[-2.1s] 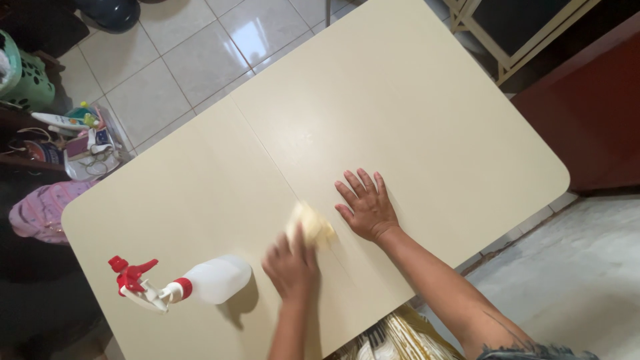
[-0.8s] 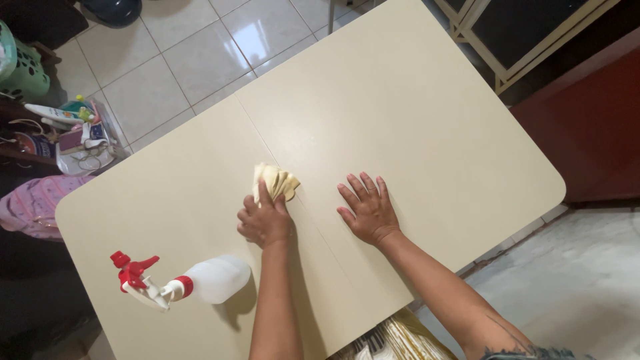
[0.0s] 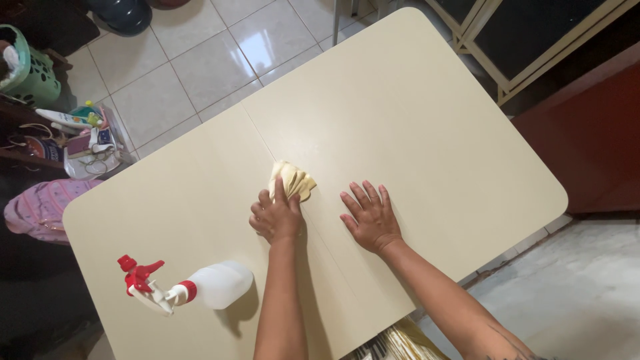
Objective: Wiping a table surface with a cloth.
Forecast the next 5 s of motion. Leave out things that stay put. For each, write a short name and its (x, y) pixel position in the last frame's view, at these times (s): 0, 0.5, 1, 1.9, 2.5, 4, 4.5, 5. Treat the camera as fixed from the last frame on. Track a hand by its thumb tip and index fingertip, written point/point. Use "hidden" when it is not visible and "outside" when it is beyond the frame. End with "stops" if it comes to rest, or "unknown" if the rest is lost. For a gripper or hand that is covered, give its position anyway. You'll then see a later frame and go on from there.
pale yellow cloth: (290, 184) (329, 264) (316, 226) (328, 253) (274, 183) (301, 219) (338, 267) (268, 186)
left hand: (295, 198)/(278, 182) (325, 285)/(321, 260) (318, 247)/(305, 223) (330, 275)/(317, 251) (281, 198)/(262, 180) (303, 240)/(290, 219) (341, 290)/(330, 264) (275, 199)/(256, 183)

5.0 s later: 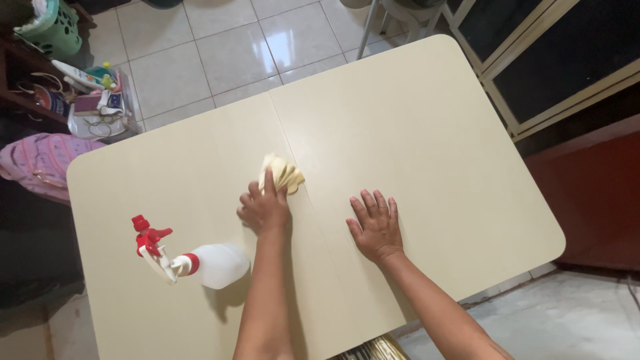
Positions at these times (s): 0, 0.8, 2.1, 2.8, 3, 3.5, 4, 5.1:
pale yellow cloth: (279, 176) (289, 181) (343, 313) (329, 263) (332, 290) (313, 205) (314, 220) (303, 180)
left hand: (284, 190)/(268, 171) (294, 194)/(284, 172) (345, 326)/(345, 299) (328, 284)/(322, 258) (330, 308)/(328, 283) (312, 224)/(302, 198) (313, 240)/(305, 215) (303, 195)/(288, 174)

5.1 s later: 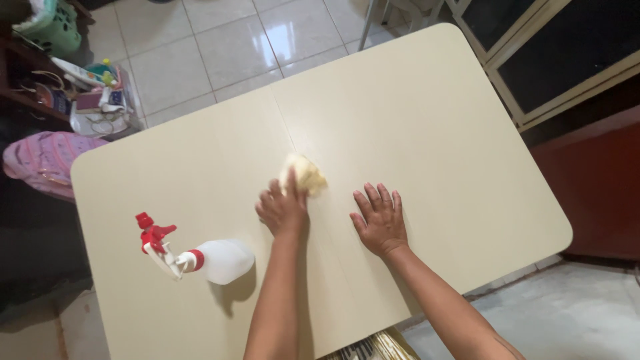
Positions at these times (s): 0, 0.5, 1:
pale yellow cloth: (301, 176) (337, 262) (333, 227)
left hand: (301, 190)/(286, 170) (333, 281)/(330, 258) (331, 250)/(326, 223)

